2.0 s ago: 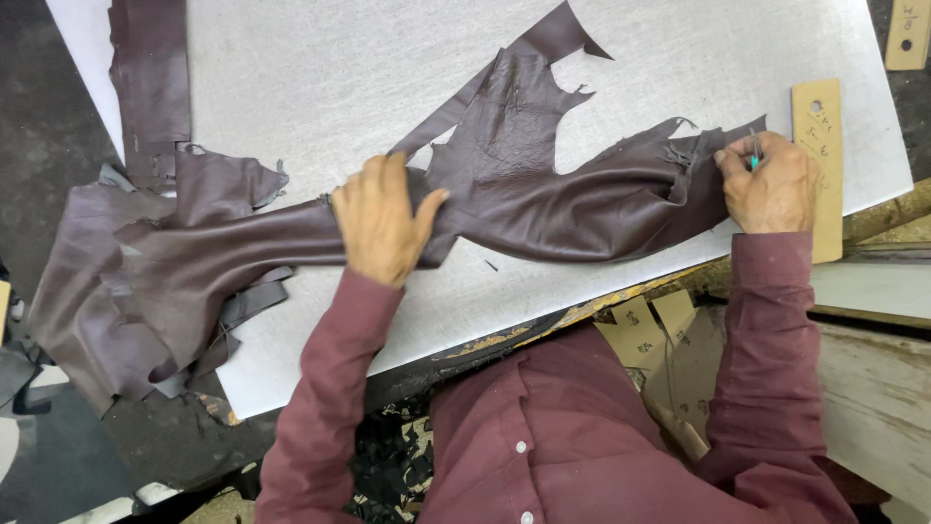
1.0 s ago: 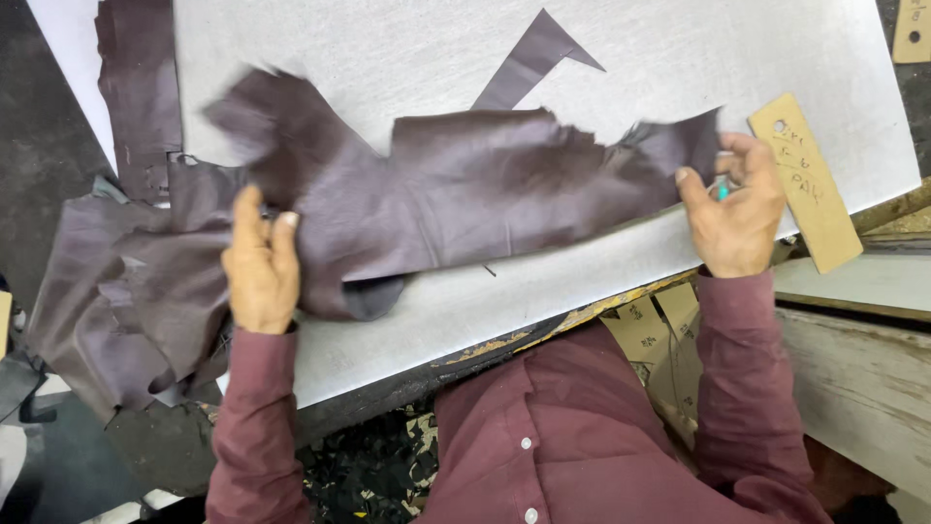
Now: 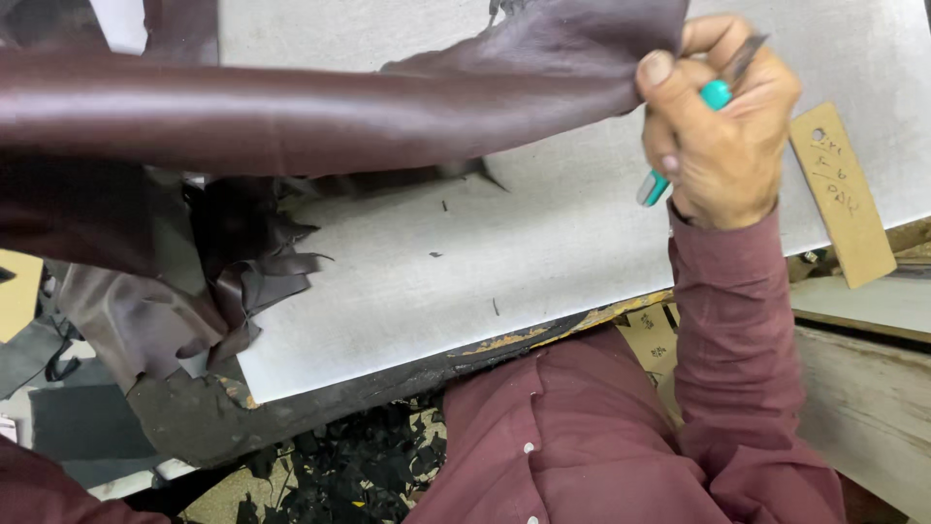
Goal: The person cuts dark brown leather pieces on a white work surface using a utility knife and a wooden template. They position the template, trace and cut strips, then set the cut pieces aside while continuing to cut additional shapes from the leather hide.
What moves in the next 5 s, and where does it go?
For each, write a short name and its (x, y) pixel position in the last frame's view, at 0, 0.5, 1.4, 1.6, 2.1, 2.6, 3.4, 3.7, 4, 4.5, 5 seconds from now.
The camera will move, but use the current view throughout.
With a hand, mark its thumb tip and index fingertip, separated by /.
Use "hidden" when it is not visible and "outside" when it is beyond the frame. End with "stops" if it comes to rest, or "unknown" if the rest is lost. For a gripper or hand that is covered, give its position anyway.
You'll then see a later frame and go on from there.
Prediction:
dark brown leather hide: (291, 124) (449, 208) (458, 222) (460, 225) (466, 225) (455, 216) (465, 217) (450, 220) stops
teal utility knife: (706, 105) (790, 199) (864, 263) (888, 250) outside outside (812, 210) (746, 190) (790, 253) (798, 236) (862, 222)
tan rectangular template: (842, 194) (842, 194) (842, 194) (856, 172) (826, 177) outside (857, 138) (696, 224) (694, 221) (713, 206) (714, 208)
left hand: (126, 248)/(107, 229) (364, 248)/(341, 224) (769, 304)/(730, 189) (776, 294)/(745, 189) (428, 248)/(353, 220) (507, 278)/(456, 228) (525, 259)/(459, 211) (561, 272)/(539, 238) (597, 268)/(580, 237) (609, 261)/(593, 235) (658, 281)/(641, 242)
right hand: (662, 70)/(671, 69) (760, 182)/(771, 186) (826, 244)/(874, 219) (826, 241)/(872, 217) (803, 214)/(802, 216) outside (853, 170)/(841, 160) (749, 188)/(733, 175) (766, 226)/(772, 206) (770, 216)/(771, 195) (824, 213)/(838, 183)

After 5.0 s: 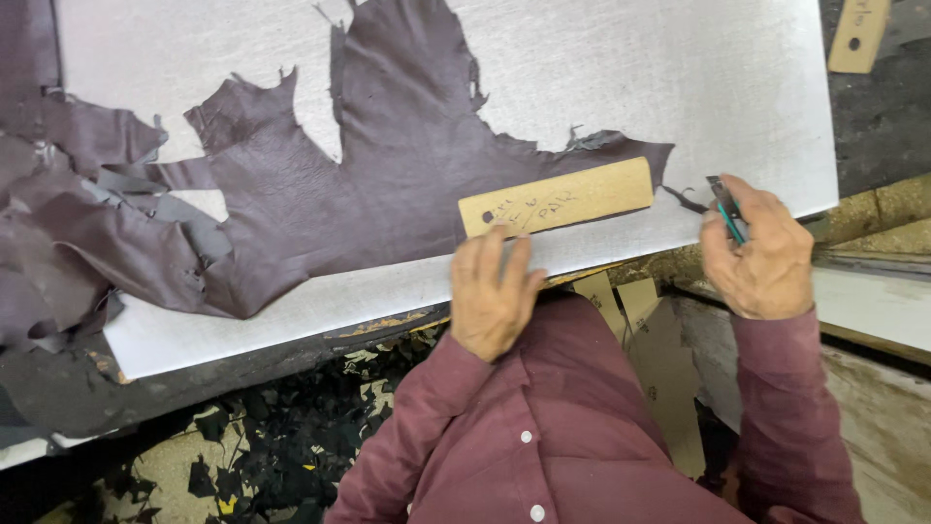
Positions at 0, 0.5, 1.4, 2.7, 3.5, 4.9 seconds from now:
teal utility knife: (729, 217) (544, 182) (665, 182) hidden (639, 231) hidden
tan rectangular template: (556, 199) (561, 199) (551, 204) (591, 204) (562, 206) (382, 132)
left hand: (541, 268)/(520, 228) (620, 322)/(570, 225) (565, 269)/(568, 208) (567, 204)/(622, 195) (541, 206)/(588, 198) (406, 187)/(348, 140)
right hand: (698, 207)/(710, 176) (506, 210)/(483, 186) (671, 191)/(675, 169) (479, 275)/(480, 267) (572, 244)/(558, 227) (823, 134)/(848, 130)

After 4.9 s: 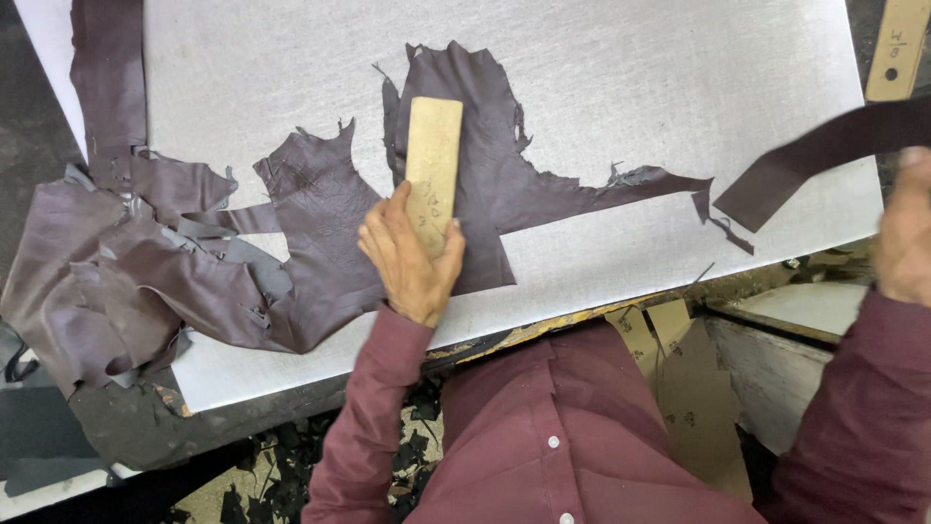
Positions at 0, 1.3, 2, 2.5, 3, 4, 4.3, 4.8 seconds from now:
dark brown leather hide: (356, 240) (397, 240) (322, 201) stops
teal utility knife: hidden (579, 245) (586, 248) (603, 201) (500, 65) (552, 227) (492, 177) (537, 231)
tan rectangular template: (432, 175) (484, 148) (488, 147) (491, 145) (489, 147) (495, 144) (503, 134) (509, 155)
cut brown leather strip: (822, 150) (793, 150) stops
left hand: (455, 225)/(404, 184) (445, 57)/(433, 45) (492, 211)/(469, 94) (496, 210)/(473, 91) (504, 206)/(482, 91) (504, 202)/(487, 92) (517, 91)/(532, 79) (537, 78)/(548, 65)
right hand: (871, 164)/(897, 159) (532, 246)/(516, 207) (572, 233)/(573, 196) (591, 201)/(598, 172) (510, 77)/(511, 58) (542, 223)/(545, 201) (490, 174)/(490, 152) (458, 142)/(464, 129)

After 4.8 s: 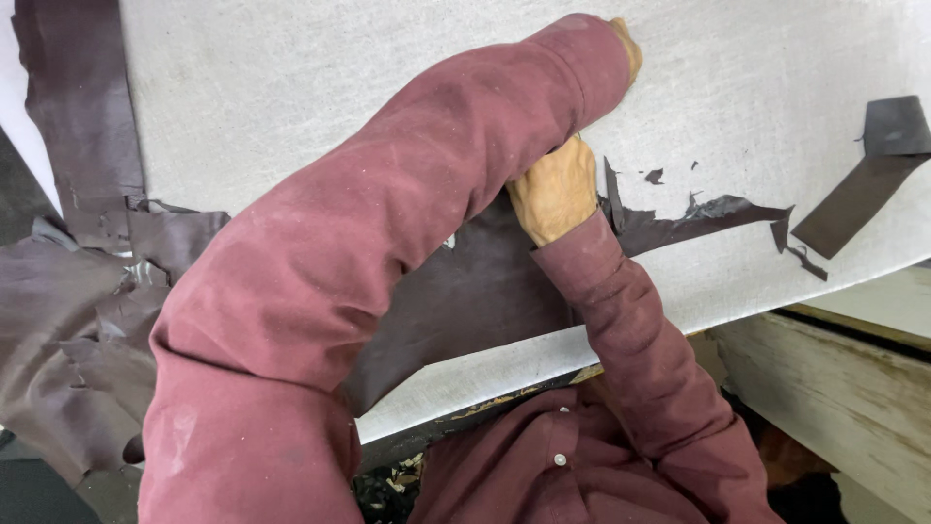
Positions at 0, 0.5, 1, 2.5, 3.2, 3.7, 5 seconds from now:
dark brown leather hide: (444, 306) (444, 306) (444, 306) (371, 283) (409, 282) (394, 291) (394, 291)
teal utility knife: (607, 264) (655, 320) (593, 59) (634, 233) (674, 208) (898, 147) (550, 89)
tan rectangular template: (567, 176) (572, 198) (562, 179) (601, 151) (616, 144) stops
cut brown leather strip: (873, 175) (873, 175) (873, 175) (873, 175) (873, 175) (846, 179) (567, 175)
cut brown leather strip: hidden hidden hidden (551, 163) (551, 163) (551, 163) (562, 179)
left hand: (584, 82)/(594, 66) (575, 100)/(580, 85) (566, 168)/(555, 118) (485, 139)/(440, 114) (362, 136)/(339, 139) (625, 240)/(608, 203) (587, 266)/(549, 235)
right hand: (509, 162)/(516, 148) (640, 317)/(642, 299) (542, 85)/(528, 70) (602, 218)/(645, 184) (629, 204)/(681, 176) (907, 137)/(912, 121) (544, 115)/(530, 76)

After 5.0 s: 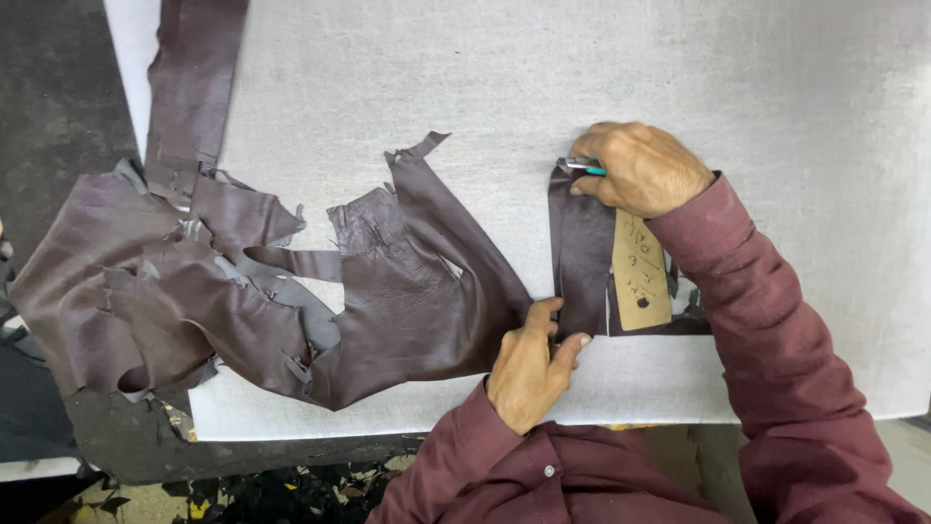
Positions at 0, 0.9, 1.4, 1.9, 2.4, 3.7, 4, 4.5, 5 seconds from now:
dark brown leather hide: (407, 313) (407, 313) (407, 313) (402, 314) (399, 313) (396, 330) (416, 342) (411, 365) (411, 365)
teal utility knife: (589, 169) (583, 169) (583, 170) (543, 248) (486, 124) (668, 273) (719, 311) (579, 354) (580, 397)
tan rectangular template: (637, 247) (637, 247) (637, 247) (637, 247) (637, 247) (632, 222) (664, 230) (521, 300) (524, 297)
cut brown leather strip: (585, 247) (359, 106) (200, 78) (178, 145) stops
cut brown leather strip: (579, 250) (376, 115) (218, 82) hidden hidden hidden hidden hidden hidden
left hand: (582, 334)/(555, 296) (362, 103)/(372, 69) (197, 121)/(189, 103) (401, 359)/(364, 300) (350, 368)/(351, 350) (565, 281)/(504, 192) (616, 447)/(602, 343) (508, 335)/(494, 259) (524, 349)/(496, 245)
right hand: (578, 189)/(574, 153) (558, 162)/(574, 146) (559, 161)/(574, 146) (521, 234)/(523, 213) (463, 118)/(478, 111) (620, 277)/(677, 258) (675, 287)/(695, 268) (548, 345)/(565, 319) (559, 381)/(564, 346)

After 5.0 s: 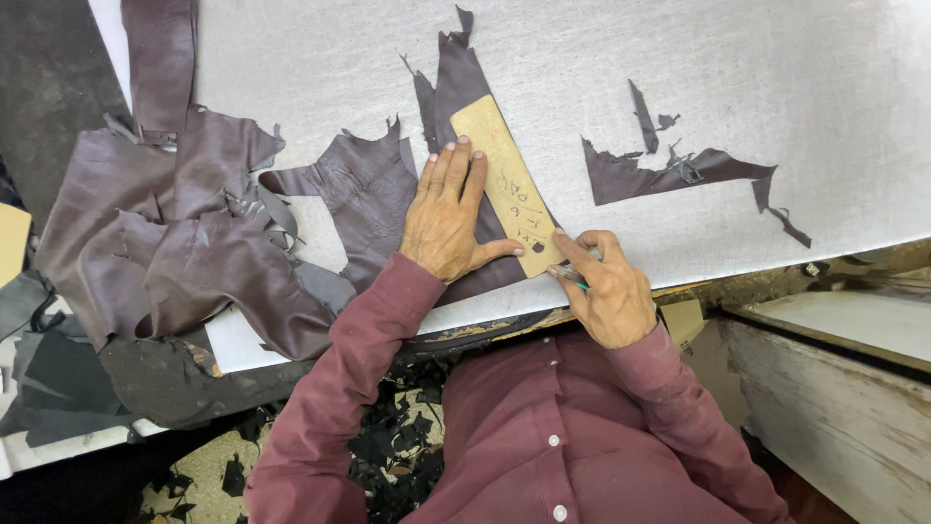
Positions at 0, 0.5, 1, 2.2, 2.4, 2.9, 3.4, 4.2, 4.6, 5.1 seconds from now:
dark brown leather hide: (378, 226) (378, 226) (378, 226) (378, 226) (378, 226) (378, 226) (378, 226) (430, 240) (418, 250) (401, 253)
teal utility knife: (582, 284) (579, 283) (632, 258) (568, 327) (631, 291) (495, 102) (555, 70) (468, 185) (479, 189) (423, 206)
tan rectangular template: (508, 185) (509, 185) (527, 195) (555, 207) (550, 200) (523, 187) (516, 190) (504, 181) stops
left hand: (523, 253)/(477, 152) (526, 254)/(480, 152) (508, 152)/(497, 109) (545, 143)/(567, 118) (543, 130)/(555, 122) (550, 188)/(522, 138) (556, 198)/(520, 144) (381, 225)/(367, 226) (385, 263)/(367, 284) (366, 267)/(344, 283)
right hand: (560, 274)/(559, 235) (566, 280)/(564, 236) (621, 259)/(626, 234) (576, 339)/(570, 309) (624, 302)/(625, 278) (508, 107)/(493, 92) (521, 85)/(498, 92) (488, 192)/(468, 180) (498, 194)/(484, 182) (455, 213)/(423, 202)

